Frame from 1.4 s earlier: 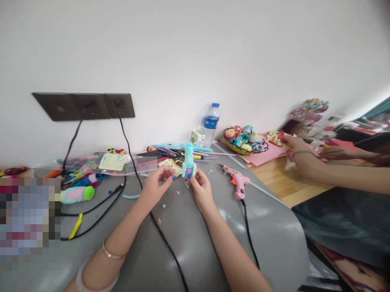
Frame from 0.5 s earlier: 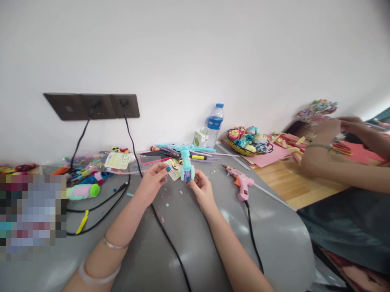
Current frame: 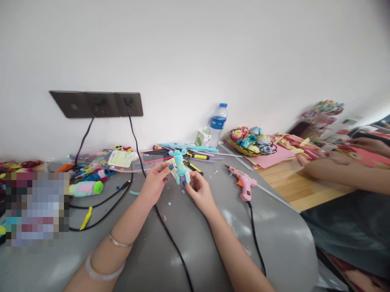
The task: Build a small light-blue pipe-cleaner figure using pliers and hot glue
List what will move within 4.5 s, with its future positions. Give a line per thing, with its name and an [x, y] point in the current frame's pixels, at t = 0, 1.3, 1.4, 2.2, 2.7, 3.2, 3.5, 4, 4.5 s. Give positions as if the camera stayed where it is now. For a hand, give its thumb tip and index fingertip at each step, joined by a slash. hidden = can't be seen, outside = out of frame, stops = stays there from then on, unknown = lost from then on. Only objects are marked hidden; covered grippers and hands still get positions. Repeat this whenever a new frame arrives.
light-blue and purple pipe-cleaner figure: [180, 168] [178, 170] [178, 170] [177, 170] [190, 165] [195, 164] [194, 165] [192, 164] [188, 166]
left hand: [176, 168]/[172, 166] [176, 169]/[169, 170] [175, 169]/[169, 168] [175, 170]/[167, 169] [176, 174]/[172, 169] [180, 192]/[185, 191] [181, 186]/[184, 188] [179, 171]/[176, 170] [178, 170]/[173, 169]
right hand: [184, 184]/[185, 180] [183, 185]/[184, 182] [183, 186]/[184, 182] [183, 186]/[184, 183] [188, 179]/[191, 177] [192, 176]/[194, 175] [191, 176]/[194, 176] [190, 177]/[193, 176] [187, 179]/[190, 177]

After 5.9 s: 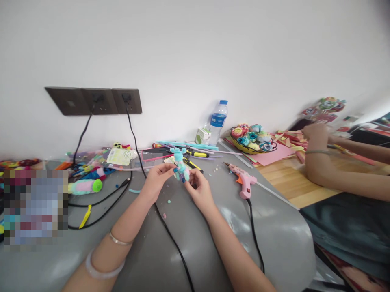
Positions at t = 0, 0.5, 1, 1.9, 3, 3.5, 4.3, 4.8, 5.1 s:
left hand: [178, 169]/[176, 168] [179, 169]/[176, 168] [179, 169]/[176, 168] [179, 168]/[175, 168] [179, 170]/[168, 171] [171, 166]/[172, 168] stops

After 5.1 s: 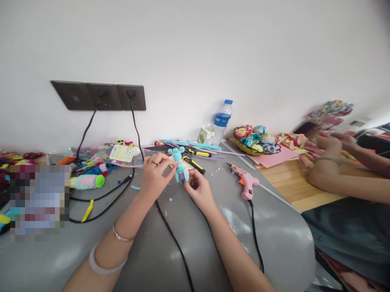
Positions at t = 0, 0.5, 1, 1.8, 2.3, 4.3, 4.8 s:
short light-blue pipe cleaner: [136, 188] [136, 188] [136, 188] [136, 188] [136, 188] [136, 188] [151, 182]
left hand: [174, 164]/[175, 167] [173, 164]/[174, 167] [173, 166]/[169, 165] [179, 168]/[170, 167] [179, 167]/[170, 167] [131, 190]/[130, 176] [156, 182]/[158, 182]

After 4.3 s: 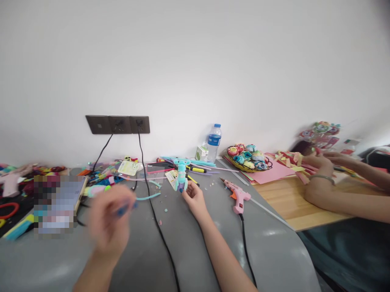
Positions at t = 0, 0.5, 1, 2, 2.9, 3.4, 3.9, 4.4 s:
light-blue and purple pipe-cleaner figure: [181, 176] [175, 178] [177, 197] [176, 193] stops
short light-blue pipe cleaner: [148, 197] [151, 193] [147, 179] [169, 165] [172, 167] stops
left hand: [133, 190]/[133, 181] [155, 193]/[157, 194] [138, 172]/[135, 173] [166, 166]/[163, 165] [169, 174]/[166, 176] [164, 169]/[163, 171] [168, 171]/[169, 176] [171, 176]/[172, 179]
right hand: [180, 190]/[182, 187] [178, 192]/[180, 189] [181, 210]/[184, 207] [170, 161]/[170, 163] [171, 164]/[171, 167] [171, 163]/[173, 166] [170, 166]/[171, 167] [169, 169]/[168, 170]

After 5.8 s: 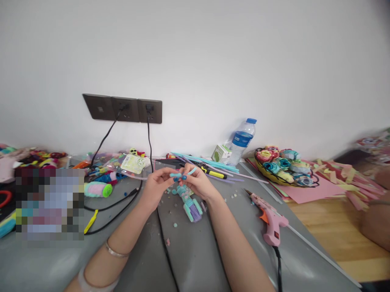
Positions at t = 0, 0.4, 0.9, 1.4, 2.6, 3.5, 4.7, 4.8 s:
left hand: [178, 177]/[177, 174] [179, 178]/[177, 179] [177, 173]/[175, 174] [174, 171]/[170, 172] [182, 181]/[171, 176] [177, 175]/[173, 174] [185, 187]/[181, 184] [184, 186]/[179, 185]

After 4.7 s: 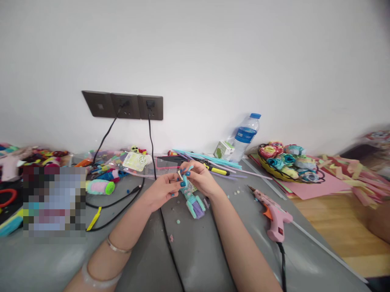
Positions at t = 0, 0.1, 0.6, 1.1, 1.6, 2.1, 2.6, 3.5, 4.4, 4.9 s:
left hand: [187, 183]/[183, 181] [186, 183]/[181, 182] [184, 179]/[180, 175] [177, 175]/[178, 174] [176, 174]/[175, 173] [179, 170]/[175, 169] [178, 168]/[172, 167] [186, 187]/[181, 179] [179, 177]/[177, 174] [180, 179]/[179, 180]
right hand: [185, 172]/[186, 172] [185, 172]/[185, 172] [184, 167]/[185, 166] [182, 169]/[187, 167] [182, 170]/[186, 169] [181, 172]/[187, 172] [181, 173]/[183, 172] [185, 180]/[184, 180] [182, 172]/[182, 172] [184, 176]/[185, 175]

